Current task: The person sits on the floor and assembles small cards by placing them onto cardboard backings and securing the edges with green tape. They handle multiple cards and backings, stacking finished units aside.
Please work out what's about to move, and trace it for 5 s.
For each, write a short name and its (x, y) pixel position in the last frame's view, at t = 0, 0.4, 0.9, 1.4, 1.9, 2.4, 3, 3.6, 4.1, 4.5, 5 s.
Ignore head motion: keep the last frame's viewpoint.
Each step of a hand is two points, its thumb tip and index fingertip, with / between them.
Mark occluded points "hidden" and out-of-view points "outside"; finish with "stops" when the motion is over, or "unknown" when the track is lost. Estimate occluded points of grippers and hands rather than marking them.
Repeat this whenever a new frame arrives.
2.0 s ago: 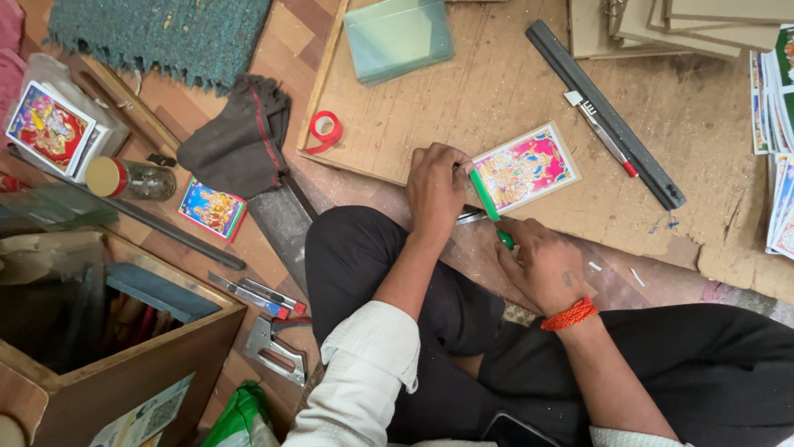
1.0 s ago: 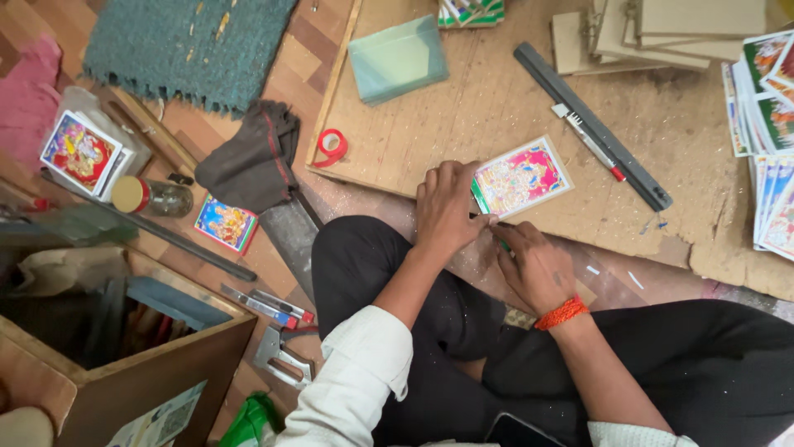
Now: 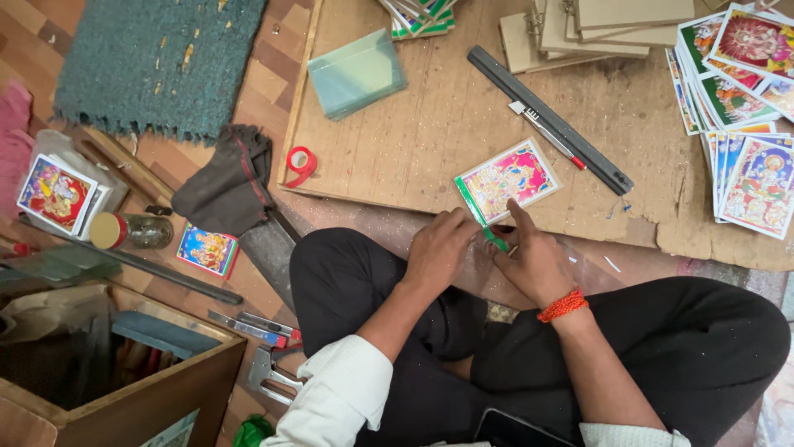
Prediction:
green tape roll: (499, 245) (496, 245) (495, 250) (539, 212) (507, 268) (508, 268) (506, 244) (506, 238) (513, 244) (514, 245) (508, 244)
left hand: (468, 239)/(478, 227) (466, 242)/(476, 228) (469, 241)/(476, 230) (434, 186)/(438, 167) (488, 164)/(494, 129) (469, 175)/(467, 140) (470, 216)/(467, 215) (484, 235)/(487, 234) (456, 196)/(453, 193) stops
right hand: (493, 253)/(513, 201) (497, 246)/(510, 200) (494, 250)/(512, 196) (546, 213)/(573, 165) (514, 263)/(514, 223) (512, 268)/(510, 230) (509, 252)/(511, 235) (508, 247)/(519, 239) (506, 252)/(508, 241) (507, 249)/(508, 239) (500, 248)/(503, 238)

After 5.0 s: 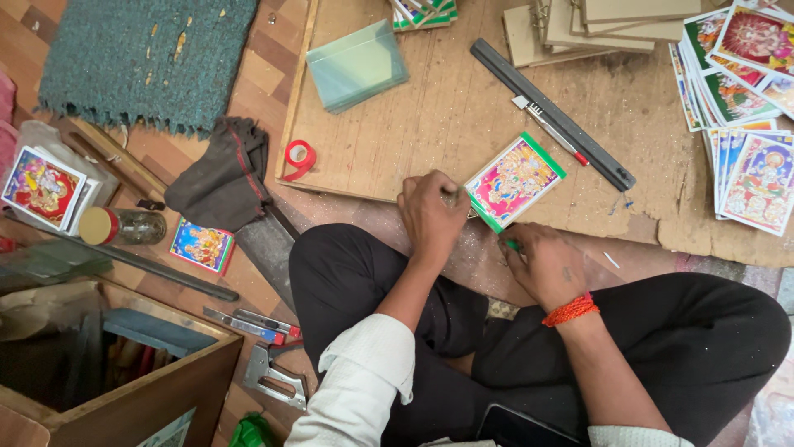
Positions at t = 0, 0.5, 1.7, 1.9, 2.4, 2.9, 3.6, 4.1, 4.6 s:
left hand: (462, 192)/(453, 191) (460, 181)/(457, 169) (416, 159)/(413, 153) (417, 164)/(414, 148) (421, 166)/(426, 156) (465, 215)/(473, 197) (468, 233)/(474, 223) (477, 246)/(486, 235) (466, 231)/(473, 218)
right hand: (504, 248)/(506, 239) (504, 243)/(501, 233) (498, 246)/(520, 197) (498, 246)/(536, 191) (503, 247)/(533, 185) (500, 249)/(519, 193) (499, 251)/(522, 192) (497, 251)/(521, 192) (496, 255)/(516, 197)

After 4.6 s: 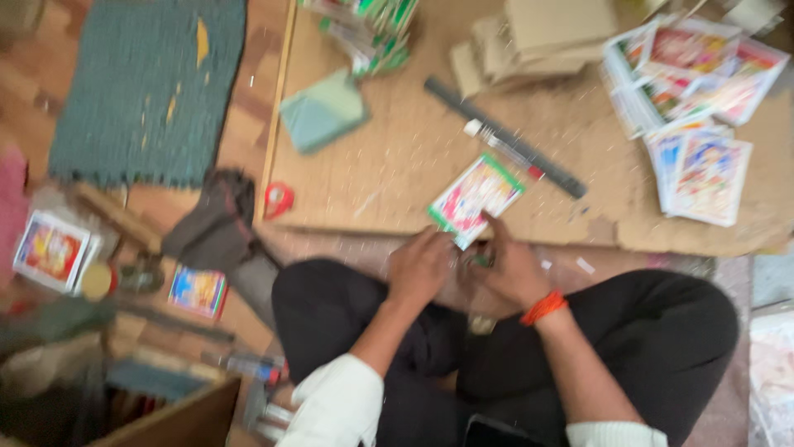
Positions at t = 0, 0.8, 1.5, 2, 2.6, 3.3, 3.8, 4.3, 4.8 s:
pink deity card on backing: (476, 201) (464, 203) (507, 244) (476, 225) (490, 270) (477, 297) (479, 301) (476, 289) (426, 209)
green tape roll: (481, 255) (537, 213) hidden hidden (562, 207) stops
left hand: (442, 250)/(446, 237) (454, 244)/(445, 197) (474, 283)/(454, 184) (487, 263)/(398, 211) (490, 296)/(462, 238) (462, 252)/(453, 249) (462, 251)/(455, 252) (450, 238)/(448, 246) (372, 210)/(373, 203)
right hand: (474, 270)/(487, 214) (541, 211)/(536, 204) (506, 234)/(488, 202) (498, 221)/(496, 180) (492, 248)/(494, 202) (492, 257)/(497, 240) (489, 245)/(498, 244) (487, 240)/(489, 230) (527, 187)/(508, 190)

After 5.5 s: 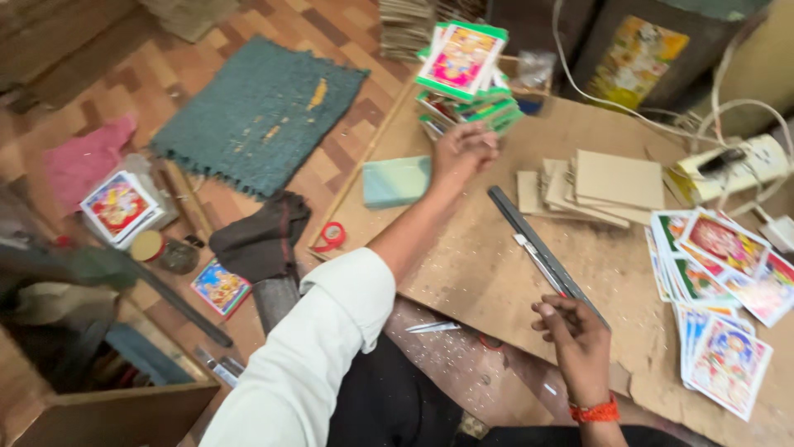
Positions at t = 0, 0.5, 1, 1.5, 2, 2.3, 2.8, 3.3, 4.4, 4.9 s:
cardboard backing: (619, 180) (621, 181) (513, 290) (492, 300) (501, 303) (490, 304) stops
multicoloured deity picture card: (728, 365) (728, 365) (730, 366) (727, 364) (602, 316) (593, 307) (587, 290) (568, 293) (484, 302) (485, 307)
left hand: (492, 140)/(487, 118) (586, 212)/(600, 167) (471, 319)/(473, 278) (463, 307)/(460, 276) (489, 306)/(499, 281) (572, 305)/(572, 297) (560, 281)/(560, 273) (538, 287)/(543, 279) (456, 292)/(446, 281) (450, 293)/(446, 289)
right hand: (547, 311)/(547, 302) (596, 317)/(599, 307) (714, 347)/(752, 342) (707, 375)/(788, 359) (637, 331)/(631, 316) (614, 319)/(616, 311) (601, 316)/(611, 327) (576, 328)/(586, 305) (517, 314)/(529, 293) (526, 316)/(529, 299)

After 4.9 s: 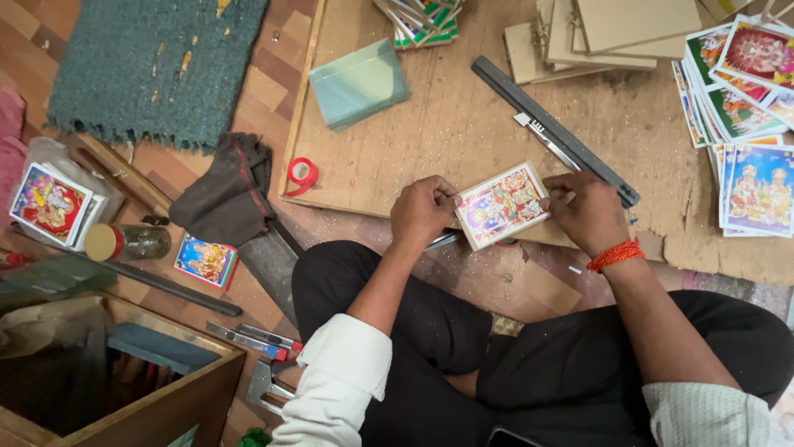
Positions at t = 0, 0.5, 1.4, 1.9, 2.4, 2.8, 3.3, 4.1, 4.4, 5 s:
green tape roll: (611, 213) (611, 213) (611, 213) (587, 207) (503, 252) (502, 260) (491, 271) (487, 274) (487, 266) (498, 256)
left hand: (458, 200)/(452, 197) (457, 200)/(452, 197) (445, 196)/(443, 188) (461, 234)/(462, 223) (463, 251)/(478, 249) (479, 254)/(482, 251) (450, 203)/(449, 199) (453, 203)/(450, 199) (450, 198)/(448, 185) (452, 207)/(448, 188)
right hand: (548, 202)/(548, 182) (563, 206)/(562, 198) (628, 191)/(631, 185) (591, 206)/(591, 191) (513, 250)/(517, 240) (501, 263)/(509, 251) (482, 275)/(490, 268) (479, 275)/(486, 267) (479, 269)/(484, 256) (490, 257)/(492, 246)

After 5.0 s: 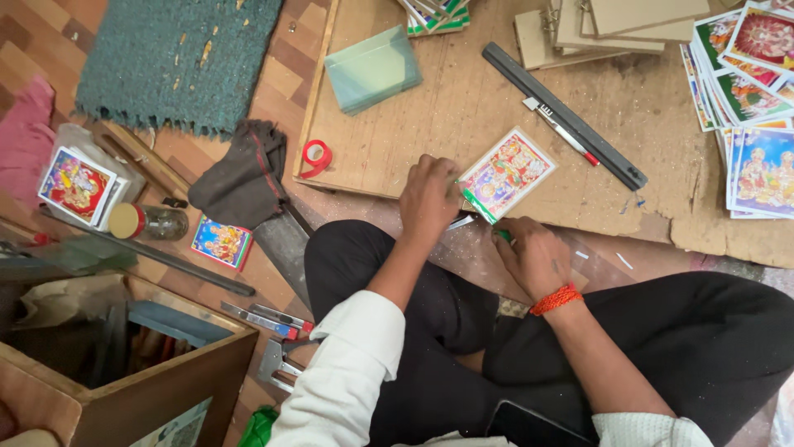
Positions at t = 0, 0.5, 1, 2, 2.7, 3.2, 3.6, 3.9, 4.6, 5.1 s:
green tape roll: (505, 236) (502, 235) (507, 235) (510, 234) (512, 236) (510, 236) (506, 244) (507, 247) (545, 244) (560, 205)
cardboard backing: (506, 175) (508, 172) (508, 174) (509, 173) (510, 172) (509, 173) (509, 174) (508, 172) (497, 175) (520, 185)
multicoloured deity picture card: (506, 175) (508, 172) (508, 174) (509, 173) (510, 172) (509, 173) (509, 174) (508, 172) (497, 175) (520, 185)
left hand: (461, 189)/(457, 171) (494, 217)/(463, 169) (432, 158)/(435, 147) (441, 182)/(446, 174) (476, 217)/(469, 216) (471, 236)/(474, 230) (483, 234)/(485, 227) (449, 176)/(451, 167) (494, 161)/(489, 128) (491, 202)/(468, 163)
right hand: (497, 237)/(499, 227) (501, 241)/(500, 226) (500, 240)/(514, 207) (508, 243)/(520, 195) (509, 245)/(520, 195) (509, 244)/(520, 194) (505, 249)/(518, 194) (505, 248)/(520, 206) (546, 248)/(539, 215) (564, 211)/(567, 192)

